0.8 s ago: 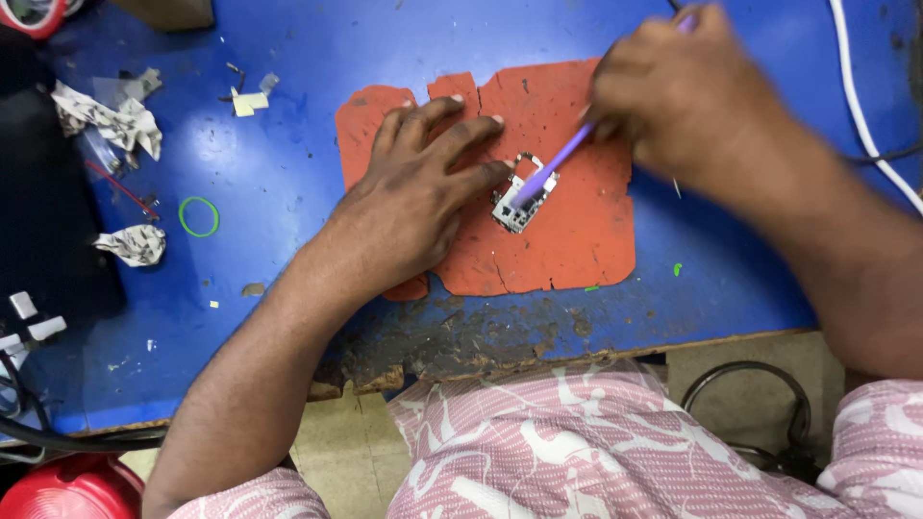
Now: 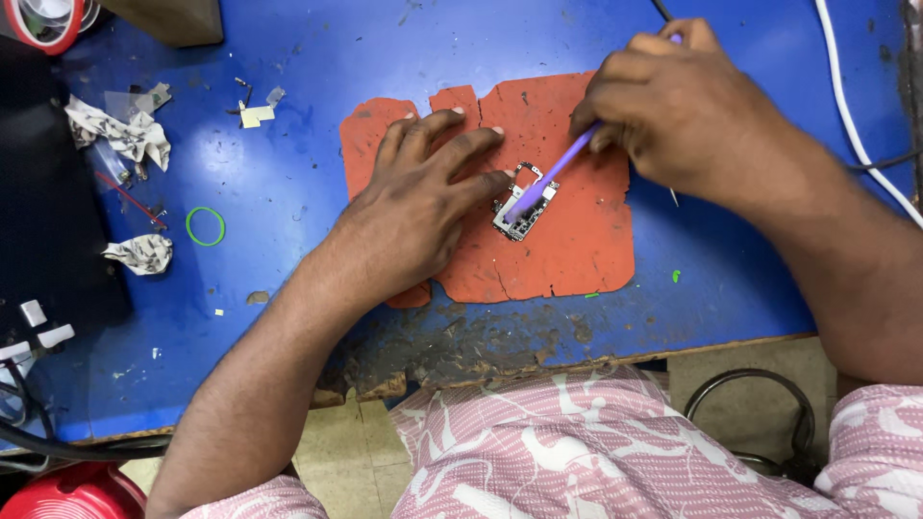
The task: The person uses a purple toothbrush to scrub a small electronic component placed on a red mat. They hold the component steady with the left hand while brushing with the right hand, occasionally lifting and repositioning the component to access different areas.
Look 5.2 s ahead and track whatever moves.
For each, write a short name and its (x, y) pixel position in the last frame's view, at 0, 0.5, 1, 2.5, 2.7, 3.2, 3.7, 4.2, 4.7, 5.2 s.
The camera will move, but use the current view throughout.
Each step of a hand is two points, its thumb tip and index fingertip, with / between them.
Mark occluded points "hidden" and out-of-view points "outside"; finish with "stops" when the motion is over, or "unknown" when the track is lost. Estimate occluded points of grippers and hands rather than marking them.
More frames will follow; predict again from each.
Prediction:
purple toothbrush: (560, 163) (559, 169) (547, 188) (565, 159) (545, 193) (564, 159) (548, 187) (555, 170) (557, 177) (551, 187)
right hand: (605, 125)/(594, 127) (615, 145)/(608, 135) (582, 171)/(586, 157) (591, 149)/(586, 139) (602, 160)/(586, 154) (584, 149)/(584, 136) (605, 174)/(583, 156) (586, 155)/(584, 151) (589, 167)/(580, 158) (604, 172)/(587, 159)

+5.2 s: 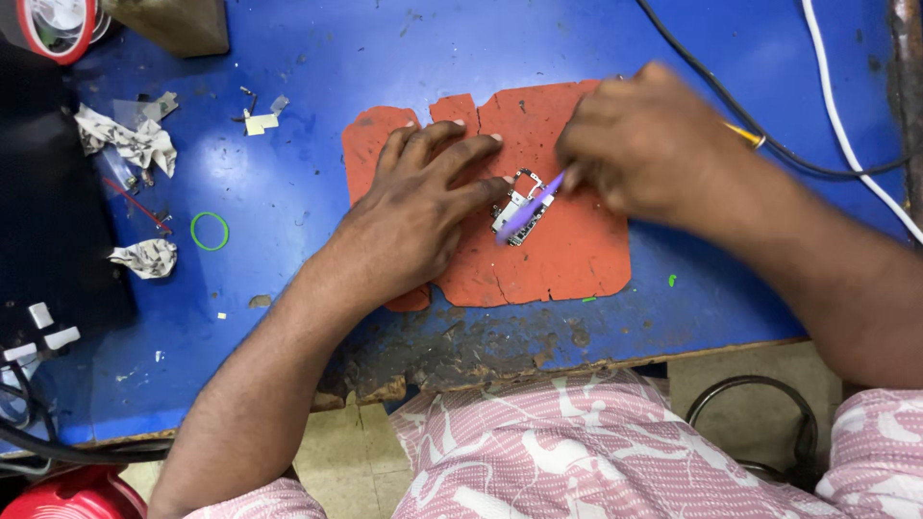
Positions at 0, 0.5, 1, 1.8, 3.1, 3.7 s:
purple toothbrush: (549, 189) (566, 168) (554, 206) (563, 166) (549, 179) (558, 165)
right hand: (602, 174)/(585, 161) (593, 156)/(591, 140) (598, 177)/(597, 166) (581, 158)/(578, 142) (591, 182)/(580, 158) (589, 152)/(587, 134)

